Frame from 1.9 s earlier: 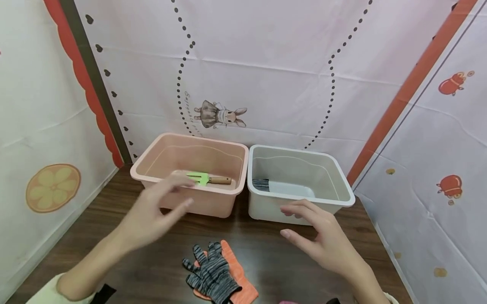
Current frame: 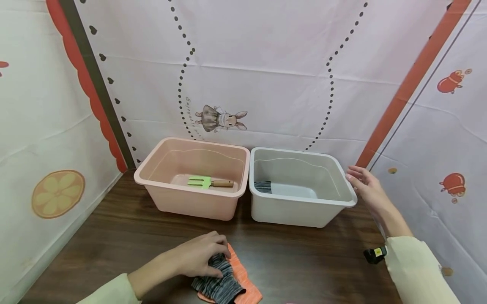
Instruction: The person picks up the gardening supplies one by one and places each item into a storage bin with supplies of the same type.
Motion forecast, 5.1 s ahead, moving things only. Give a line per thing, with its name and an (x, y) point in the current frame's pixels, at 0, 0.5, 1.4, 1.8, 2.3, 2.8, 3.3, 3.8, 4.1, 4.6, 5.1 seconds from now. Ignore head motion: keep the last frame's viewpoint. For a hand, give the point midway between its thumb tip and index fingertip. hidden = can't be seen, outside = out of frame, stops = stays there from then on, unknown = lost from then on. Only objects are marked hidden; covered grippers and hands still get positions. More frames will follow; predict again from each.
black and grey knit glove: (220, 279) (218, 280) (218, 278) (220, 271) (225, 264) (233, 261) (244, 244) (255, 223) (261, 211) (269, 191) (277, 173)
left hand: (224, 269) (218, 267) (219, 264) (220, 257) (222, 251) (227, 247) (236, 232) (246, 212) (252, 199) (259, 181) (266, 164)
right hand: (347, 171) (342, 177) (341, 182) stops

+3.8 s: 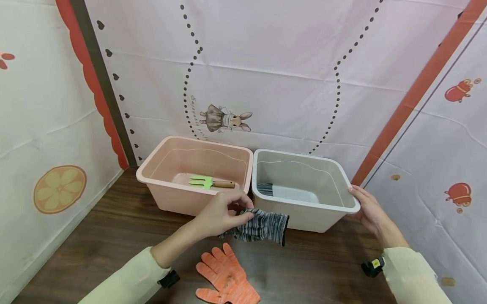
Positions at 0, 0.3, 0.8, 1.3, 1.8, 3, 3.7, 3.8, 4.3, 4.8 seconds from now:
black and grey knit glove: (259, 226) (266, 214) (274, 194) (282, 176) (286, 169) (303, 179) hidden hidden hidden hidden
left hand: (250, 214) (256, 202) (264, 183) (271, 166) (278, 159) (296, 170) (299, 167) (302, 168) (295, 174) (291, 193)

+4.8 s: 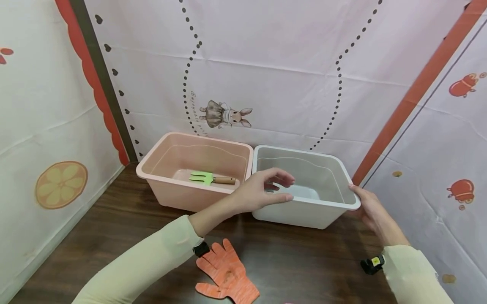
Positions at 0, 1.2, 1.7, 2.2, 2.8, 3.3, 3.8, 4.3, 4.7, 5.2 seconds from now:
orange knit glove: (228, 274) (228, 274) (228, 274) (228, 274) (228, 275) (228, 276) (231, 276) (232, 276) (236, 277) (243, 270)
left hand: (290, 190) (253, 236) (245, 243) (236, 252) (230, 260) (227, 264) (226, 265) (224, 263) (227, 263) (233, 258)

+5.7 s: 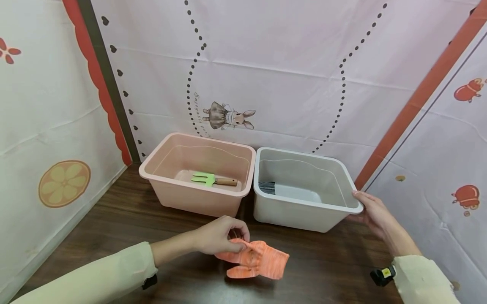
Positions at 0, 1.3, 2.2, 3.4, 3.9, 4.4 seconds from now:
orange knit glove: (256, 258) (284, 217) (290, 181) (301, 169) (301, 171) (301, 175)
left hand: (242, 248) (269, 209) (275, 175) (286, 166) (285, 168) (286, 172)

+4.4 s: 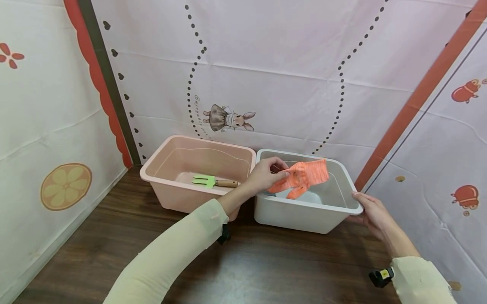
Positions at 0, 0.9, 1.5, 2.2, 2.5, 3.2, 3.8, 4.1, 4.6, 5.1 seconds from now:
left hand: (286, 173) (289, 166) (303, 177) (306, 207) (309, 221) (313, 256) (306, 291) (302, 303) outside outside

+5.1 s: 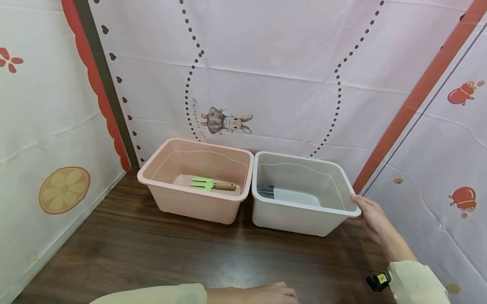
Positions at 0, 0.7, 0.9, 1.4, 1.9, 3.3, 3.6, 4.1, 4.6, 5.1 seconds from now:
pink knit glove: hidden hidden hidden (290, 290) (287, 280) (280, 265) (287, 257) (299, 223) (300, 191) (295, 182)
left hand: outside outside outside (276, 288) (273, 276) (272, 250) (279, 241) (288, 207) (288, 180) (285, 171)

